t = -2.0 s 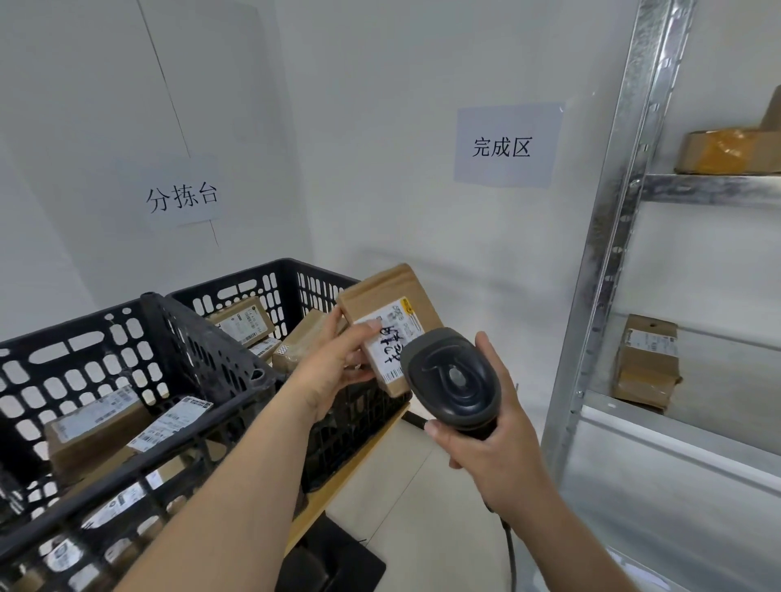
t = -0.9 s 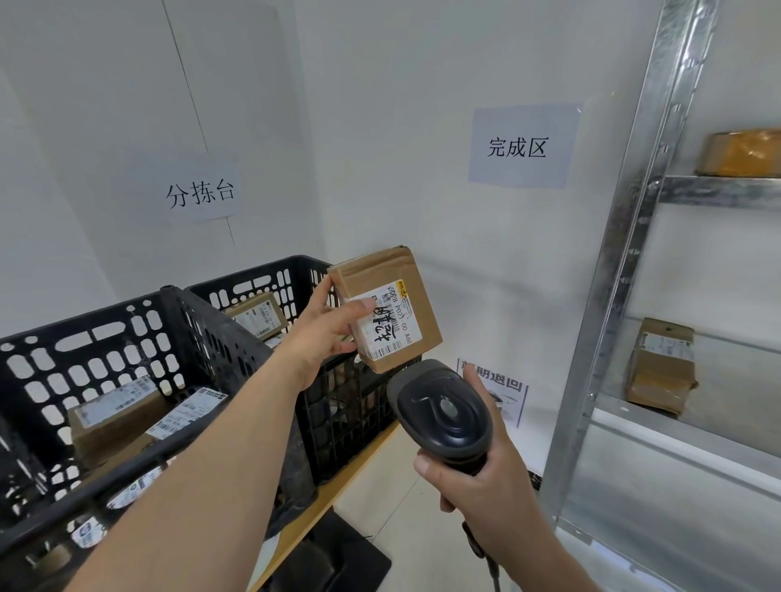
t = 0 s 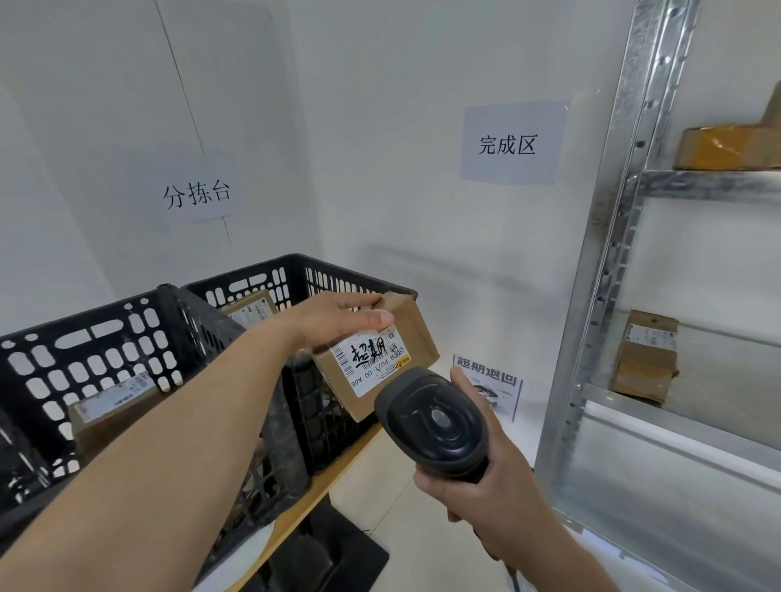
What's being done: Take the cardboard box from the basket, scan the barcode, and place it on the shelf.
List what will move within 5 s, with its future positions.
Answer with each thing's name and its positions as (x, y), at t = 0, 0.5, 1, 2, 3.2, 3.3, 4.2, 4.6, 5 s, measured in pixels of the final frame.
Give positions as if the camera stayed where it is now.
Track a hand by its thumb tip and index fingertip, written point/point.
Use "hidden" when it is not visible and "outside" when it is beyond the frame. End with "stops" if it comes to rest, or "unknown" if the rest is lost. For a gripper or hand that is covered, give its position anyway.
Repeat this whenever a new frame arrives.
black handheld barcode scanner: (433, 422) (507, 415) (603, 419) outside (750, 377) (755, 376) (763, 371) (732, 379) (605, 348)
small cardboard box with handwriting on its label: (376, 353) (418, 356) (536, 405) outside (711, 370) stops
left hand: (390, 316)/(384, 293) (428, 310)/(420, 306) (519, 368)/(524, 386) outside (682, 386)/(661, 377) (664, 374)/(622, 361) (663, 366)/(617, 351) (629, 397)/(588, 369) (518, 367)/(474, 339)
right hand: (407, 489)/(457, 371) (463, 474)/(527, 364) (555, 445)/(577, 434) outside (725, 399)/(737, 399) (726, 394)/(736, 397) (739, 392)/(753, 394) (704, 407)/(717, 404) (583, 384)/(593, 384)

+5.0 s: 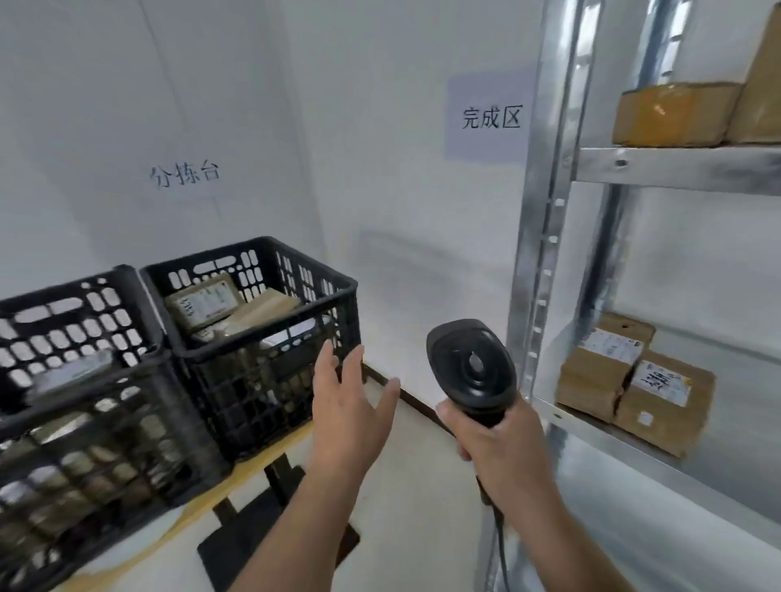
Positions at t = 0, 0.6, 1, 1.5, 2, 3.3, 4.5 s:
black handheld barcode scanner: (472, 367) (91, 363) (90, 302) (45, 256) (57, 262) (88, 270) (127, 299)
long cardboard box with label at one end: hidden hidden (60, 402) (60, 402) (98, 405) (71, 417) (16, 260)
left hand: (394, 378)/(356, 343) (48, 370)/(10, 333) (5, 325)/outside (57, 355)/(43, 333) (95, 419)/(89, 407) (74, 419)/(89, 394) (81, 295)/(18, 233)
right hand: (436, 409)/(451, 408) (39, 416)/(102, 314) (50, 348)/(93, 277) (24, 286)/(40, 235) (45, 289)/(47, 252) (68, 295)/(94, 251) (88, 355)/(128, 259)

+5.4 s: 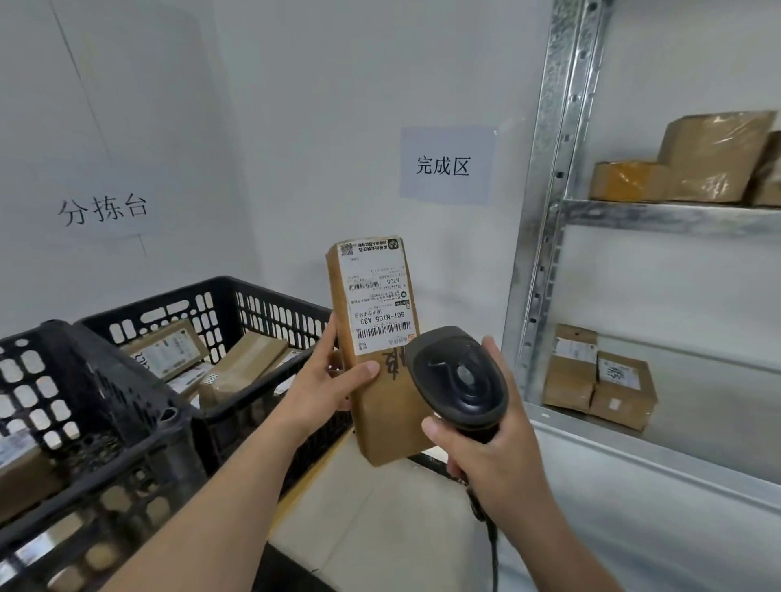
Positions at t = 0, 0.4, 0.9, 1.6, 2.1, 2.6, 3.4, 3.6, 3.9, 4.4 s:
black handheld barcode scanner: (458, 380) (548, 429) (768, 519) outside (767, 419) (763, 435) (740, 407) (762, 426) (726, 443) (577, 446)
long cardboard box with label at one end: (381, 350) (470, 414) (661, 480) outside (715, 426) (707, 415) (691, 392) stops
left hand: (380, 363)/(348, 301) (445, 405)/(430, 392) (641, 509)/(629, 446) outside/(772, 437) (728, 429)/(721, 418) (702, 453)/(685, 419) (674, 416)/(667, 423) (694, 424)/(671, 416) (661, 455)/(643, 445) (488, 474)/(454, 457)
right hand: (416, 426)/(483, 334) (506, 470)/(588, 389) (704, 551)/outside outside (750, 443)/outside (752, 466)/outside (732, 435)/(766, 392) (742, 454)/outside (703, 478)/(737, 411) (573, 504)/(569, 396)

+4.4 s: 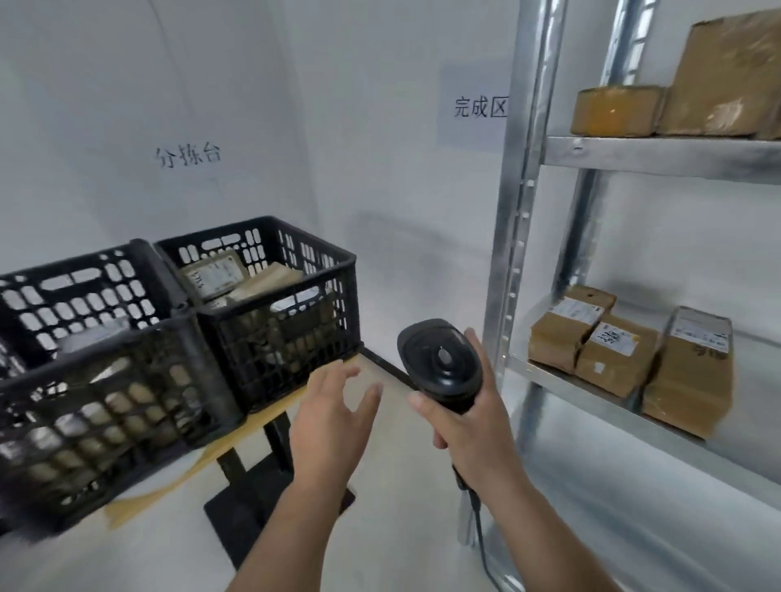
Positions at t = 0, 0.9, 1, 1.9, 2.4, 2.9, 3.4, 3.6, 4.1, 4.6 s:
black handheld barcode scanner: (441, 363) (127, 237) (121, 219) (106, 240) (117, 252) (113, 253) (107, 251) (97, 234) (143, 214) (245, 256)
flat cardboard box with large white label: (95, 338) (95, 338) (95, 338) (97, 336) (110, 351) (108, 370) (117, 350) (99, 308) (107, 233) (245, 268)
left hand: (377, 379)/(359, 364) (89, 268)/(75, 258) (75, 253)/(61, 243) (86, 307)/(75, 294) (100, 334)/(84, 315) (94, 358)/(91, 339) (87, 344)/(89, 324) (69, 301)/(67, 288) (68, 252)/(61, 229) (244, 308)/(205, 252)
right hand: (409, 402)/(459, 324) (91, 267)/(140, 204) (90, 247)/(142, 190) (91, 261)/(111, 228) (102, 273)/(118, 243) (102, 273)/(120, 237) (97, 272)/(116, 230) (86, 257)/(100, 217) (121, 245)/(160, 183) (213, 290)/(266, 216)

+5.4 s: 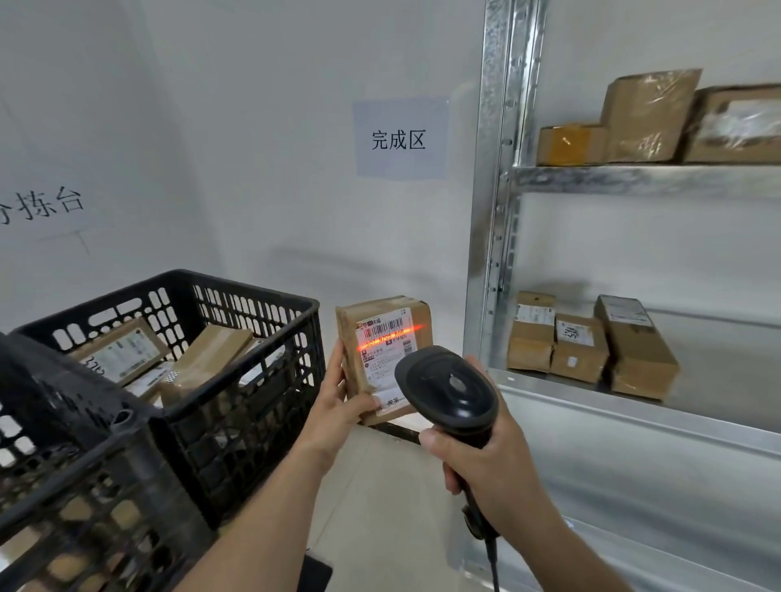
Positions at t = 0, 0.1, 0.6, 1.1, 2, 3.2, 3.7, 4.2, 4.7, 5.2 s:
black handheld barcode scanner: (447, 392) (451, 389) (481, 380) (615, 403) outside (768, 366) outside (777, 404) (564, 410) (292, 428)
flat cardboard box with large white label: (384, 358) (386, 357) (408, 359) (514, 378) outside (720, 366) (721, 367) (721, 367) (721, 367) hidden
left hand: (381, 406)/(352, 335) (383, 406)/(355, 335) (396, 397)/(376, 342) (492, 407)/(491, 378) outside (690, 386)/(679, 394) (706, 395)/(686, 386) (699, 417)/(654, 396) (495, 446)/(451, 416) (206, 482)/(153, 451)
right hand: (422, 439)/(456, 355) (427, 437)/(460, 352) (446, 423)/(508, 340) (566, 435)/(646, 375) outside (758, 394)/outside (777, 397)/outside (759, 434)/outside (544, 461)/(568, 369) (266, 501)/(303, 367)

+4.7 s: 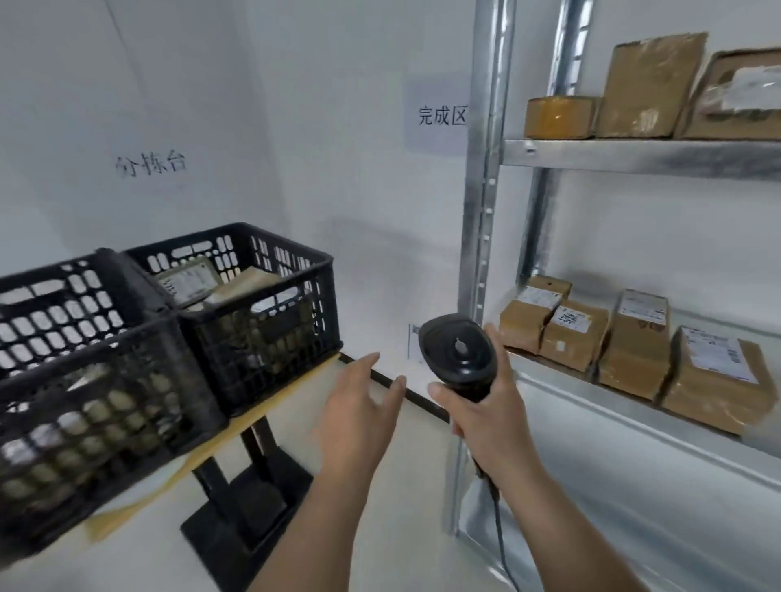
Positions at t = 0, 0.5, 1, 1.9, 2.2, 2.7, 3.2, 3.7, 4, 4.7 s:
black handheld barcode scanner: (458, 353) (227, 316) (171, 267) (132, 254) (141, 255) (139, 251) (137, 250) (142, 253) (143, 253) (135, 264)
printed cardboard box with red stamp and label: hidden (53, 400) (53, 400) (53, 400) (50, 399) (53, 390) (81, 371) (80, 376) (75, 376) outside
left hand: (398, 374)/(373, 347) (176, 345)/(151, 320) (99, 295)/(79, 277) (82, 384)/(104, 343) (99, 398)/(118, 383) (108, 394)/(117, 396) (132, 359)/(126, 347) (134, 373)/(130, 362) (82, 397)/(114, 363) (47, 283)/outside
right hand: (426, 388)/(475, 321) (192, 353)/(251, 280) (144, 297)/(180, 242) (110, 278)/(147, 233) (117, 277)/(158, 233) (115, 274)/(158, 227) (113, 273)/(153, 229) (119, 276)/(158, 231) (119, 275)/(159, 231) (113, 295)/(150, 235)

